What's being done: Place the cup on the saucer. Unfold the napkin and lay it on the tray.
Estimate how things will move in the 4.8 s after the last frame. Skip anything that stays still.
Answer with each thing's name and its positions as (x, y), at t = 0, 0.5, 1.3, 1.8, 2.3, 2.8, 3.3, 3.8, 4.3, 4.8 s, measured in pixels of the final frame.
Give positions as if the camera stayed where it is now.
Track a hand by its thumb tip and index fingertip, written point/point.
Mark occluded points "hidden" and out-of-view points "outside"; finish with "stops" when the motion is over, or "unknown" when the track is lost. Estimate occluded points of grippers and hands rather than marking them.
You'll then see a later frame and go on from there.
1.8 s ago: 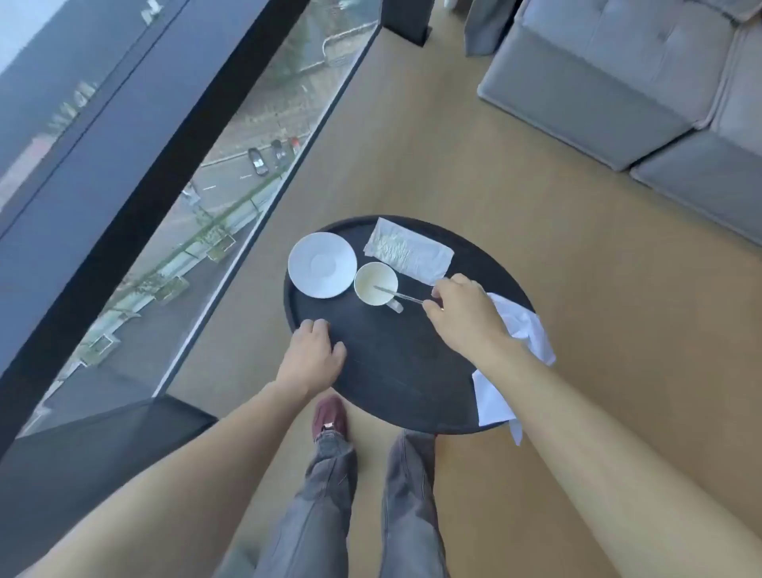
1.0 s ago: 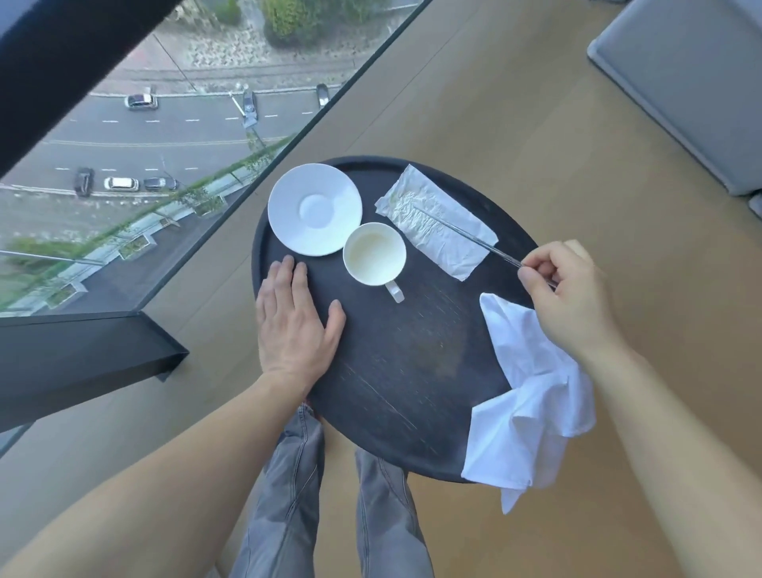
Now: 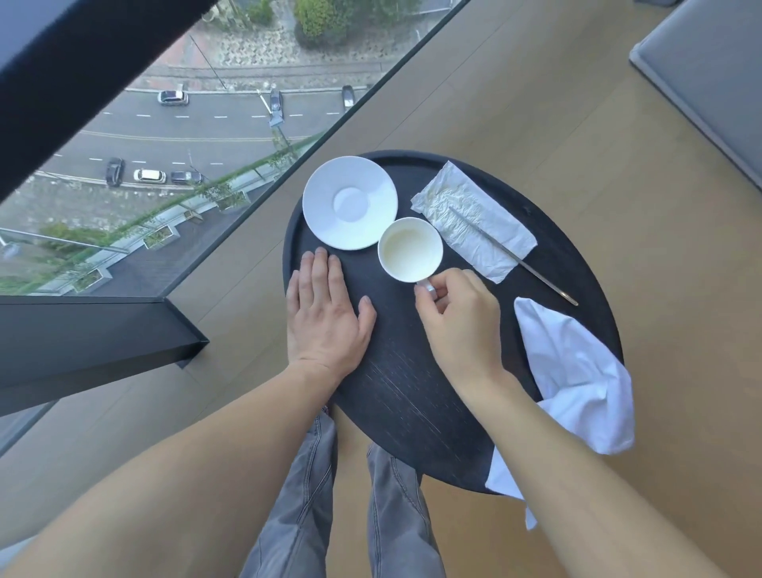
white cup: (411, 250) (388, 222) (346, 186) stops
white cloth napkin: (574, 391) (574, 391) (574, 391) (574, 391) (569, 407) (576, 411) (623, 533) outside hidden outside
left hand: (362, 296)/(328, 258) (361, 299)/(327, 258) (359, 297)/(327, 260) (361, 302)/(330, 261) (511, 428)/(504, 396) (559, 423)/(549, 436) (557, 447)/(539, 461) outside unknown
right hand: (426, 286)/(433, 299) (409, 261)/(415, 273) (368, 219)/(377, 232) (427, 297)/(439, 295) (575, 462)/(584, 472) (600, 446)/(600, 446) outside outside unknown

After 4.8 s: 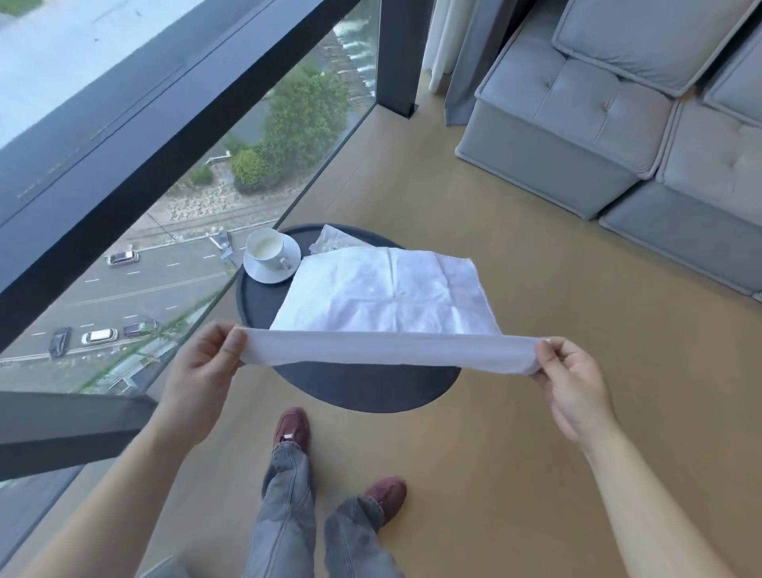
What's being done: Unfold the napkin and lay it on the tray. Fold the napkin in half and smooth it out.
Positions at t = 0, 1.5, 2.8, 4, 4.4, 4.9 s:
white cloth napkin: (391, 310) (375, 338) (405, 336) (355, 334) (362, 346) (359, 352)
left hand: (244, 329)/(253, 342) (285, 293)/(282, 306) (404, 303)/(411, 313) (329, 329)/(321, 303) (356, 341)/(340, 313) (356, 309)/(353, 302)
right hand: (538, 342)/(531, 351) (456, 286)/(460, 297) (444, 315)/(441, 311) (363, 343)/(360, 331) (372, 343)/(389, 314) (399, 306)/(393, 299)

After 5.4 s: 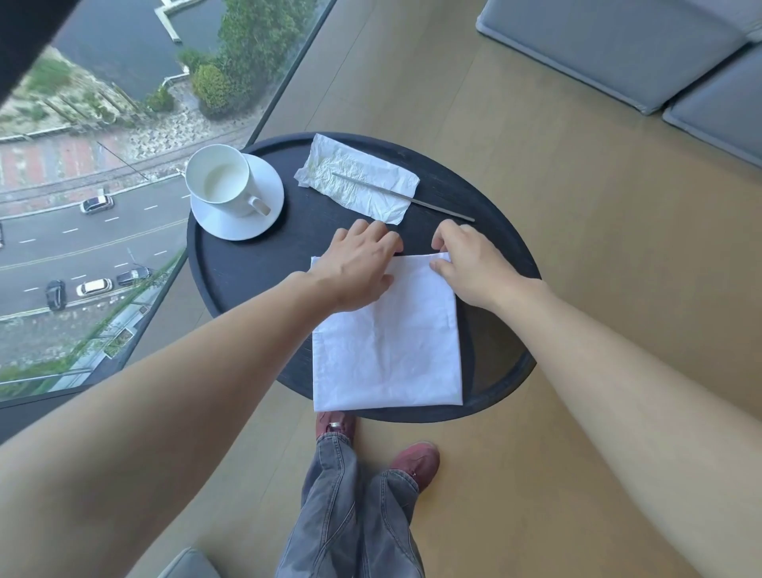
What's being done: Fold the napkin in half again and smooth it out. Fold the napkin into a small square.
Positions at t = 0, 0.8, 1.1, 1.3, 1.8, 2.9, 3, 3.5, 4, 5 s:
white cloth napkin: (387, 334) (419, 261) (419, 214) (384, 308) (376, 324) (379, 321) (380, 321) (390, 320) (416, 308) (378, 305)
left hand: (391, 274)/(395, 250) (368, 194)/(344, 206) (318, 202)/(328, 204) (309, 320)/(312, 329) (308, 294)/(305, 312) (374, 342)/(353, 291) (372, 341)/(350, 291) (379, 341)/(369, 291) (403, 331)/(394, 283) (371, 329)/(356, 281)
right hand: (436, 261)/(442, 252) (510, 208)/(502, 219) (531, 216)/(516, 223) (471, 316)/(462, 323) (452, 291)/(450, 307) (397, 338)/(430, 292) (402, 337)/(435, 294) (448, 319)/(447, 331) (452, 316)/(441, 303) (388, 332)/(408, 291)

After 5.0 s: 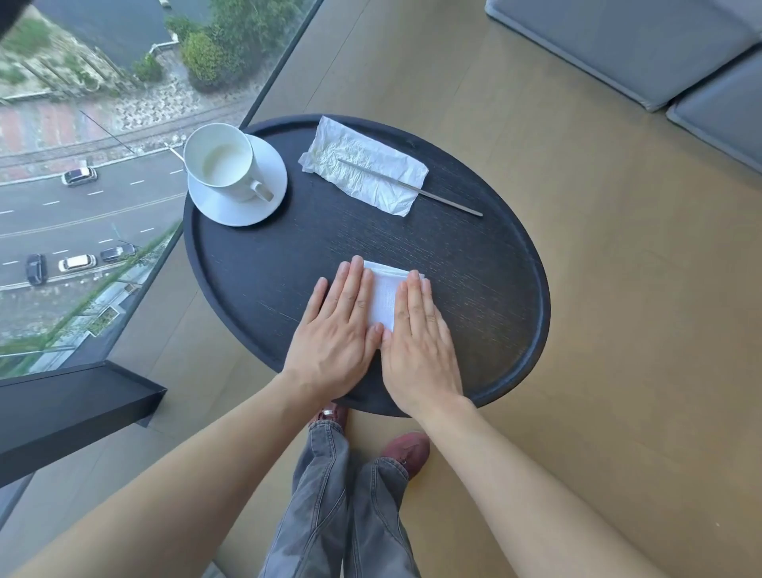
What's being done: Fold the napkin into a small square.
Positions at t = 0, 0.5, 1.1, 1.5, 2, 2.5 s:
white cloth napkin: (381, 298) (385, 313) (361, 322) (342, 260) (333, 235) (326, 221)
left hand: (374, 322)/(359, 273) (369, 285)/(368, 269) (355, 293)/(346, 284) (308, 242)/(326, 229) (317, 272)/(331, 235) (314, 251)/(320, 208)
right hand: (391, 326)/(412, 285) (421, 293)/(418, 265) (387, 285)/(391, 289) (379, 240)/(375, 247) (338, 280)/(356, 242) (329, 262)/(353, 225)

